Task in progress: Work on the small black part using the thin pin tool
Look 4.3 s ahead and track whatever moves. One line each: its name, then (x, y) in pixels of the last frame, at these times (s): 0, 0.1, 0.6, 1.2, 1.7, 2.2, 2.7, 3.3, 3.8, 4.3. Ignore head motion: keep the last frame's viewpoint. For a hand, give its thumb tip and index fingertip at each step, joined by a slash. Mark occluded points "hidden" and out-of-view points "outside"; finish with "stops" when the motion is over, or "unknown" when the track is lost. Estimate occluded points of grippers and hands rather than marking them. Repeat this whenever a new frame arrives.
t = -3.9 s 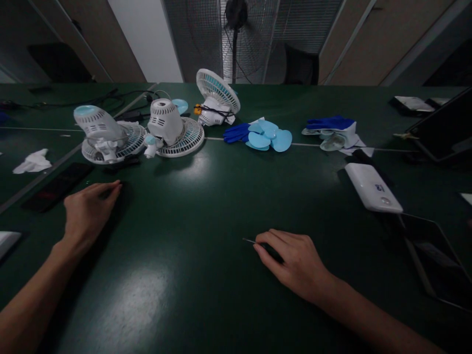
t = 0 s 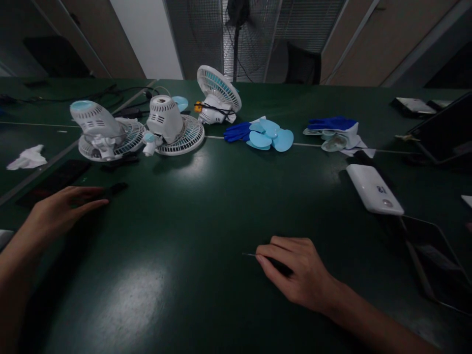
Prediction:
thin metal pin tool: (251, 255) (251, 255) (250, 254) (250, 254) (250, 255) (249, 253) (245, 256) (243, 258) (240, 259) (257, 237)
small black plastic part: (118, 188) (118, 188) (118, 188) (121, 188) (123, 186) (232, 248) (235, 254) (233, 255) (232, 259) (230, 282)
tiny green circuit board: hidden hidden hidden hidden hidden (227, 247) (230, 253) (229, 253) (228, 278) (226, 268)
left hand: (110, 199)/(101, 193) (105, 199)/(99, 199) (110, 196)/(102, 189) (120, 193)/(115, 187) (122, 191)/(115, 185) (224, 250)/(231, 245) (230, 261)/(236, 253) (229, 261)/(236, 253) (231, 264)/(238, 255) (216, 294)/(229, 287)
right hand: (262, 258)/(257, 260) (262, 258)/(257, 260) (262, 258)/(256, 260) (261, 257)/(255, 259) (261, 258)/(254, 259) (260, 256)/(256, 258) (255, 258)/(250, 260) (254, 259)/(249, 262) (250, 259)/(245, 263) (265, 241)/(258, 247)

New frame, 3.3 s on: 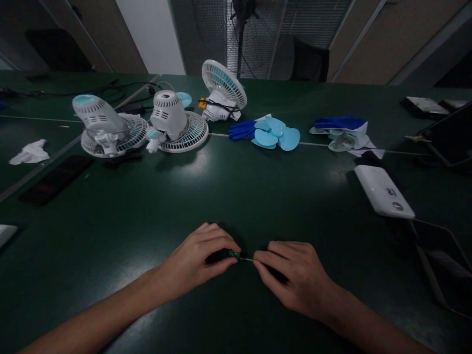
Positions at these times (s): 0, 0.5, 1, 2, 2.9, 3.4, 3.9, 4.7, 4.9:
thin metal pin tool: (249, 260) (246, 260) (264, 238) (261, 240) stops
small black plastic part: (238, 256) (238, 260) (235, 283) (125, 185) stops
tiny green circuit board: (235, 254) (233, 280) (231, 269) hidden hidden (104, 179) (119, 184) (123, 185) (123, 184)
left hand: (235, 262)/(241, 254) (237, 266)/(243, 256) (221, 296)/(234, 289) (116, 189)/(119, 182) (98, 192)/(98, 190) (103, 188)/(101, 181) (114, 193)/(114, 185) (116, 193)/(116, 186) (119, 194)/(118, 186)
right hand: (260, 261)/(255, 263) (257, 262)/(251, 265) (273, 244)/(265, 250) (269, 246)/(262, 251) stops

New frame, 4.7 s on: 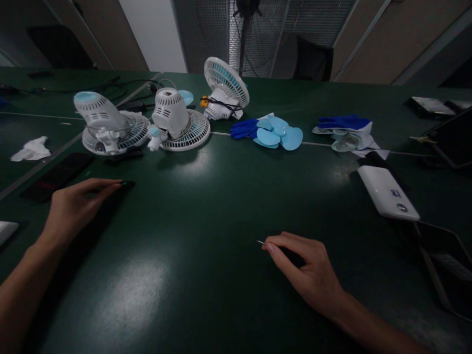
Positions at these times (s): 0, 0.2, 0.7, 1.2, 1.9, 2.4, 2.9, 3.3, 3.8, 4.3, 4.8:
thin metal pin tool: (261, 242) (261, 242) (261, 243) (256, 253) (251, 262) (251, 265) (251, 255) stops
small black plastic part: (128, 184) (128, 183) (157, 191) (244, 259) (241, 261) (238, 260) (244, 263) (217, 241) (129, 185) (127, 186) (132, 185)
tiny green circuit board: (124, 183) (124, 182) (154, 190) (240, 259) (239, 261) (236, 260) hidden hidden hidden hidden hidden
left hand: (117, 191)/(117, 184) (120, 192)/(119, 184) (152, 205)/(155, 193) (238, 266)/(242, 258) (237, 267)/(241, 259) (236, 267)/(241, 258) (239, 272)/(244, 262) (204, 241)/(216, 235) (125, 192)/(125, 181) (115, 198)/(114, 191) (131, 189)/(128, 182)
right hand: (270, 248)/(262, 251) (270, 247)/(262, 251) (270, 248)/(260, 250) (265, 256)/(260, 260) (260, 263)/(255, 269) (263, 267)/(258, 271) (261, 258)/(254, 262) (263, 258)/(257, 263) stops

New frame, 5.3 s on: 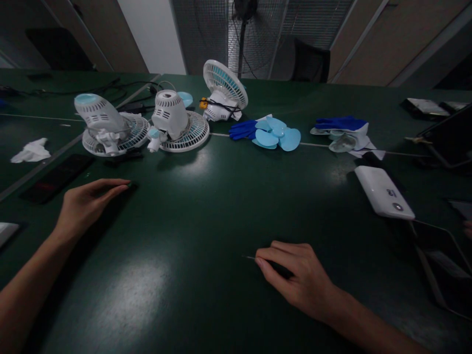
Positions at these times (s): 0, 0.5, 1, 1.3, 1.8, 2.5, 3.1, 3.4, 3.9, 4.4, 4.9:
thin metal pin tool: (251, 258) (250, 258) (251, 258) (250, 258) (250, 257) (250, 267) (249, 267) (249, 268) (250, 261) stops
small black plastic part: (131, 184) (132, 184) (131, 185) (131, 186) (223, 243) (238, 265) (238, 265) (238, 264) (239, 265) (237, 266) (139, 189)
tiny green circuit board: (129, 183) (129, 183) (128, 184) (128, 186) (221, 243) (234, 262) (235, 263) (235, 263) (229, 262) (226, 261) hidden
left hand: (128, 190)/(125, 183) (129, 188)/(124, 184) (127, 190)/(124, 185) (127, 192)/(125, 187) (214, 250)/(220, 248) (231, 271)/(240, 263) (235, 273)/(241, 264) (235, 274)/(241, 264) (236, 275)/(242, 265) (230, 272)/(237, 261) (136, 197)/(137, 187)
right hand: (261, 260)/(256, 264) (261, 261)/(256, 265) (261, 261)/(255, 264) (261, 261)/(255, 264) (262, 259)/(256, 262) (263, 269)/(258, 272) (260, 269)/(256, 272) (260, 270)/(255, 274) (262, 265)/(255, 267) stops

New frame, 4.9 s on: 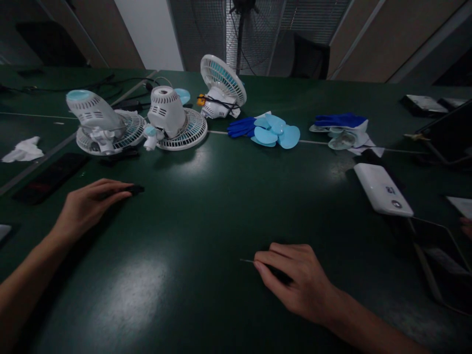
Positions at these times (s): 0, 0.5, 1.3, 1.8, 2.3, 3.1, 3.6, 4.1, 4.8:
small black plastic part: (136, 189) (121, 187) (119, 189) (122, 188) (121, 188) (140, 194) (238, 260) (240, 261) (242, 263)
tiny green circuit board: hidden hidden hidden (120, 186) (118, 187) (180, 226) (234, 259) (235, 260) (239, 262)
left hand: (133, 196)/(133, 186) (113, 199)/(110, 188) (113, 192)/(110, 183) (118, 196)/(118, 186) (116, 196)/(117, 186) (136, 197)/(136, 192) (234, 264)/(238, 258) (235, 268)/(242, 258) (238, 272)/(243, 261)

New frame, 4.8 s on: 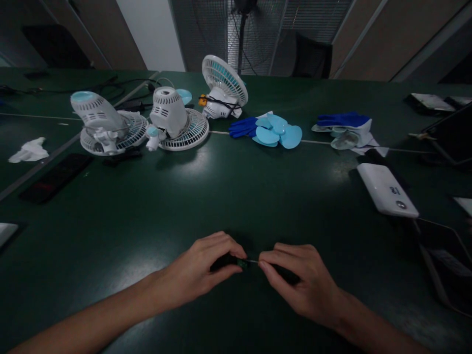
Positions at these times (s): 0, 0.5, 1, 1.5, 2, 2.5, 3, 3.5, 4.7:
small black plastic part: (244, 264) (244, 263) (243, 263) (243, 262) (243, 262) (193, 205) (125, 178) (126, 178) (130, 178)
left hand: (239, 273)/(245, 262) (238, 272)/(246, 261) (239, 272)/(246, 262) (239, 273)/(249, 260) (239, 272)/(251, 258) (185, 214)/(191, 208) (119, 184)/(116, 175) (119, 185)/(121, 178) (123, 185)/(127, 176)

